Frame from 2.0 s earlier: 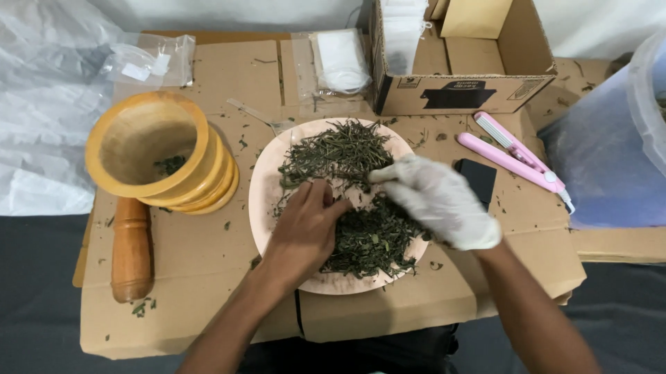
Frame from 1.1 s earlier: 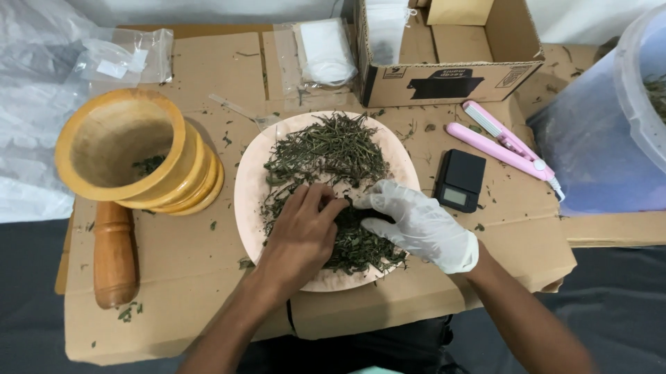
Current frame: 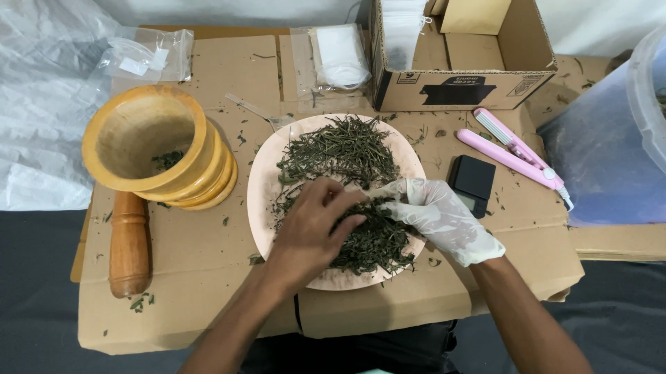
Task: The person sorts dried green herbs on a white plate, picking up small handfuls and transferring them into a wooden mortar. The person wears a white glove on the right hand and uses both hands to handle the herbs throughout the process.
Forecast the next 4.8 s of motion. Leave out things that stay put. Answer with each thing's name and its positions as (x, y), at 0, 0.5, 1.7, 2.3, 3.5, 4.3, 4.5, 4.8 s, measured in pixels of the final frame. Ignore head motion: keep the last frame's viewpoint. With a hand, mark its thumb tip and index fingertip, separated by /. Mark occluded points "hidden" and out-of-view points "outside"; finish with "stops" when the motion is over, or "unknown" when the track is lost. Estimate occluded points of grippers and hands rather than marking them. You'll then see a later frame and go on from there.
pinch of dried green herbs: (381, 205) hidden (385, 194) (383, 197) (295, 132) hidden hidden hidden
left hand: (362, 215)/(363, 205) (388, 234)/(382, 218) (382, 210)/(366, 188) (357, 220)/(364, 207) (353, 215)/(356, 212) (327, 197)/(331, 192) (333, 193)/(338, 188) (337, 195)/(347, 192)
right hand: (378, 215)/(374, 198) (371, 212)/(366, 195) (374, 204)/(368, 189) (373, 205)/(370, 191) (301, 142)/(294, 125) (325, 174)/(317, 166) (347, 207)/(347, 186) (356, 201)/(352, 189)

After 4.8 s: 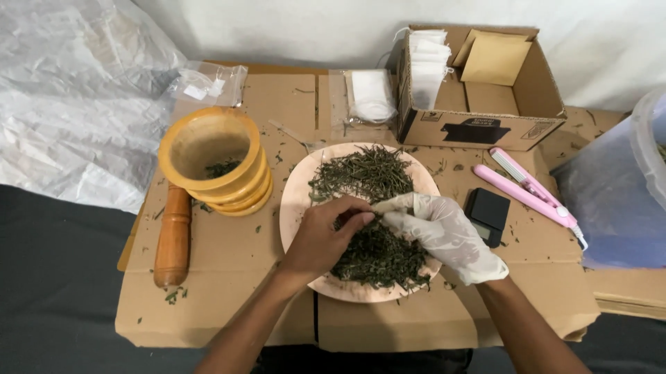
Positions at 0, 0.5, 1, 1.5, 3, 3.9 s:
pinch of dried green herbs: (376, 216) (376, 199) (226, 138) hidden hidden hidden
pinch of dried green herbs: hidden hidden hidden hidden (380, 215) (371, 189)
left hand: (366, 209)/(375, 208) (340, 201)/(345, 198) (208, 142)/(212, 134) (339, 214)/(340, 210) (355, 229)/(360, 212) (336, 222)/(338, 210)
right hand: (382, 217)/(378, 207) (378, 195)/(373, 201) (235, 146)/(229, 127) (368, 221)/(365, 210) (391, 223)/(390, 214) (369, 180)/(367, 167)

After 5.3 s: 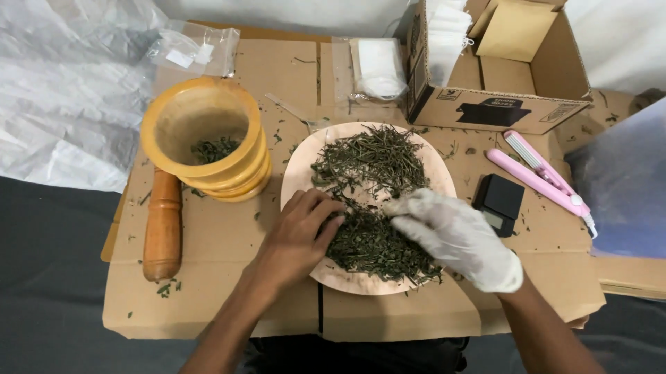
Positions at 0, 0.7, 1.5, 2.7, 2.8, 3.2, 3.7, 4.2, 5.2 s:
pinch of dried green herbs: hidden (408, 214) (418, 212) (332, 142) (275, 119) (211, 123) (201, 129) hidden hidden
left hand: (340, 220)/(343, 211) (369, 226)/(376, 215) (384, 184)/(384, 180) (367, 209)/(375, 199) (364, 209)/(369, 201) (353, 212)/(360, 198) (354, 214)/(353, 218) (352, 218)/(359, 210) (347, 202)/(354, 198)
right hand: (392, 218)/(388, 209) (403, 222)/(400, 209) (411, 215)/(413, 217) (346, 150)/(351, 138) (277, 123)/(284, 105) (202, 119)/(195, 102) (193, 121)/(189, 101) (168, 100)/(174, 90) (400, 220)/(396, 216)

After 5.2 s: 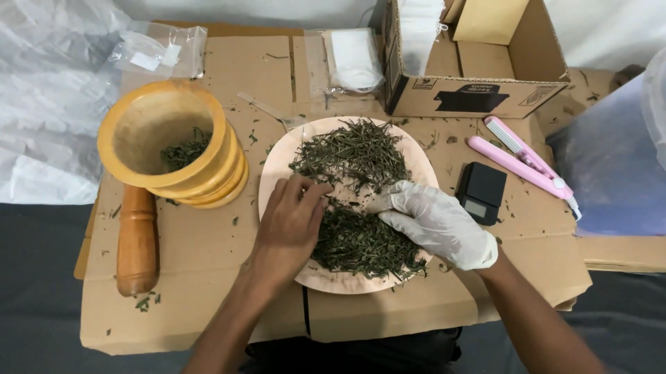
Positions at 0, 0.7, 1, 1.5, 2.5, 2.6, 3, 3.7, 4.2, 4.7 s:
left hand: (323, 199)/(329, 194) (328, 219)/(331, 210) (332, 220)/(337, 210) (363, 219)/(363, 215) (359, 223)/(357, 219) (359, 231)/(359, 229) (382, 233)/(374, 220) (344, 191)/(333, 189) (409, 242)/(385, 234) (383, 235)/(380, 238)
right hand: (377, 213)/(373, 209) (374, 225)/(368, 210) (386, 223)/(372, 208) (374, 228)/(364, 213) (385, 214)/(380, 204) (378, 213)/(372, 203) (384, 208)/(380, 200) (400, 217)/(396, 212) (370, 196)/(369, 188) (379, 192)/(381, 183)

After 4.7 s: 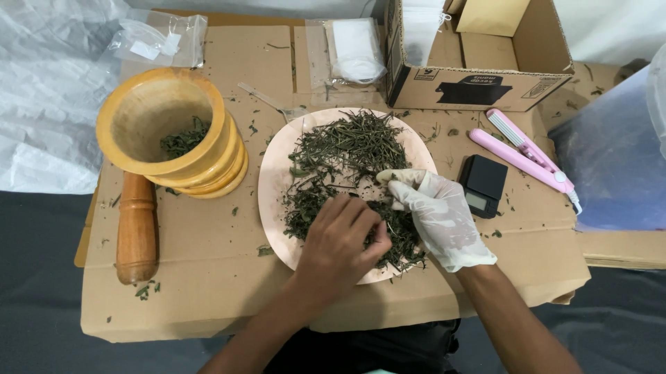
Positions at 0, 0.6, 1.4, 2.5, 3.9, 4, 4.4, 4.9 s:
pinch of dried green herbs: (388, 187) (391, 201) (378, 208) (178, 73) hidden hidden hidden hidden
left hand: (383, 228)/(380, 230) (372, 208)/(364, 211) (374, 216)/(360, 217) (355, 219)/(356, 204) (357, 199)/(351, 200) (359, 200)/(352, 199) (380, 197)/(376, 199) (361, 183)/(357, 185)
right hand: (380, 184)/(382, 175) (387, 191)/(386, 182) (376, 223)/(375, 207) (174, 78)/(216, 118) (372, 217)/(366, 203) (376, 211)/(370, 196) (386, 210)/(383, 201) (395, 208)/(391, 200)

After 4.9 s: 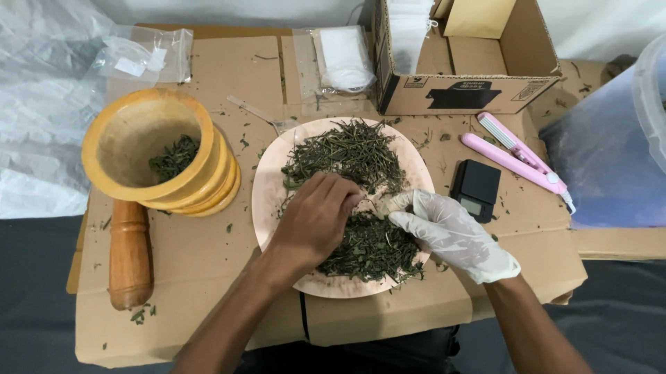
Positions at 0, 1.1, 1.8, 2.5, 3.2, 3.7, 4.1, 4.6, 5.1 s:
left hand: (357, 196)/(352, 198) (332, 198)/(328, 199) (330, 192)/(325, 196) (359, 225)/(356, 228) (370, 236)/(362, 239) (373, 224)/(372, 227) (359, 214)/(358, 209) (343, 206)/(348, 204) (371, 238)/(369, 234)
right hand: (392, 219)/(388, 210) (187, 132)/(185, 125) (337, 199)/(335, 188) (363, 217)/(362, 208) (372, 224)/(369, 211) (382, 224)/(376, 208) (368, 234)/(365, 219) (381, 162)/(380, 162) (375, 225)/(376, 209)

